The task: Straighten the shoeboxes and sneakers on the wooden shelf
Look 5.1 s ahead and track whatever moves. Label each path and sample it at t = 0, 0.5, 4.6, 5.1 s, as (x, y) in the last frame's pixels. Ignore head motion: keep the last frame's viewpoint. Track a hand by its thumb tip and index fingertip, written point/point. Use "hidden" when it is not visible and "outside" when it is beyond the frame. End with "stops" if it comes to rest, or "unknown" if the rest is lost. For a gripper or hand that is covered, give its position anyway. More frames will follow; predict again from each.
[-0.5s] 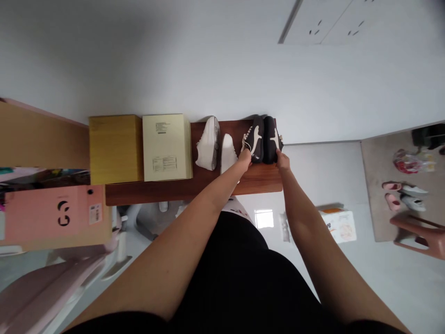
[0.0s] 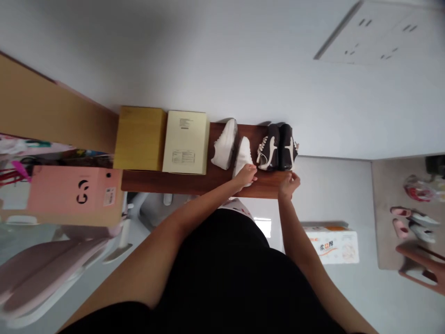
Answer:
yellow shoebox: (140, 138) (140, 138) (124, 144) (135, 143)
left hand: (258, 169)/(256, 171) (156, 184)/(156, 184) (113, 162)/(120, 162) (118, 158)/(120, 152)
right hand: (290, 175)/(291, 174) (197, 180)/(200, 179) (128, 161)/(154, 154) (147, 163)/(165, 154)

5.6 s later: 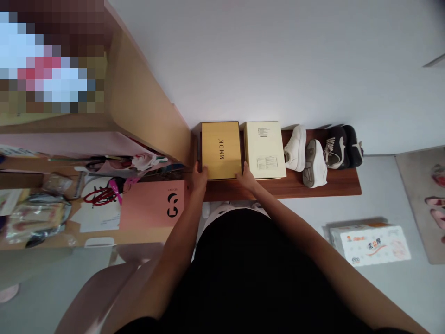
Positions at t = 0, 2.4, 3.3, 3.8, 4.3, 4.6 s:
left hand: (206, 167)/(199, 161) (259, 176)/(256, 171) (256, 183)/(256, 183) unknown

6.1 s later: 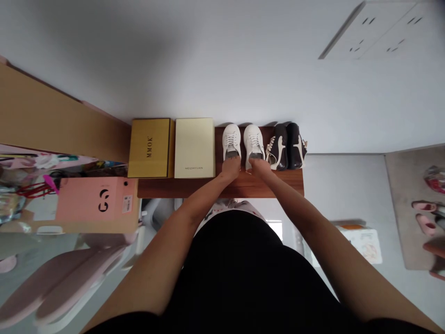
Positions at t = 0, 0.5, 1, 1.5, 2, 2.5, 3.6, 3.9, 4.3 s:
yellow shoebox: (151, 148) (151, 148) (151, 148) (151, 148) (151, 148) (151, 148) (134, 150) (128, 150) (155, 153)
cream shoebox: (195, 148) (195, 148) (195, 148) (195, 148) (195, 148) (195, 148) (197, 151) (193, 155) (200, 156)
left hand: (238, 169)/(238, 161) (238, 168)/(237, 161) (250, 167)/(250, 163) (276, 172)/(272, 165) (283, 164)/(284, 162) (284, 161)/(284, 159) unknown
right hand: (248, 172)/(251, 166) (244, 170)/(246, 166) (272, 166)/(274, 163) (288, 167)/(295, 167) (293, 168)/(294, 164) (290, 164)/(291, 159) (198, 169)/(203, 170) (179, 185)/(189, 183) (189, 187)/(187, 187)

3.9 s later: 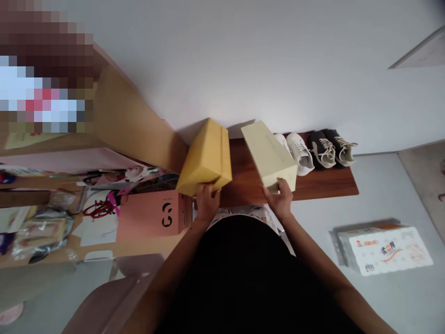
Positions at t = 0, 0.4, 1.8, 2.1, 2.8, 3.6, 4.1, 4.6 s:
yellow shoebox: (207, 158) (215, 162) (212, 157) stops
cream shoebox: (269, 156) (258, 160) (253, 153) stops
white sneaker: (300, 153) (300, 153) hidden (311, 152) (304, 155) stops
black sneaker with cream laces: (341, 148) (341, 148) (341, 148) (341, 148) (341, 148) (358, 139) (346, 141) (346, 144)
left hand: (217, 188)/(213, 187) (220, 195)/(224, 192) (292, 168)/(289, 169) (284, 157)/(287, 162) (277, 168)/(276, 168) (333, 153)/(334, 156) unknown
right hand: (263, 185)/(269, 183) (251, 191)/(247, 192) unknown

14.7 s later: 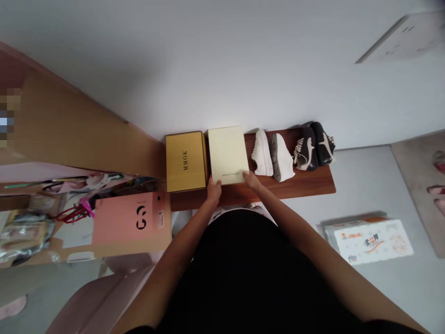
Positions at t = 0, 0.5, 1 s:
left hand: (220, 181)/(214, 174) (260, 181)/(253, 169) (270, 174)/(265, 168)
right hand: (240, 171)/(239, 171) (286, 178)/(293, 173) (280, 176)/(283, 173)

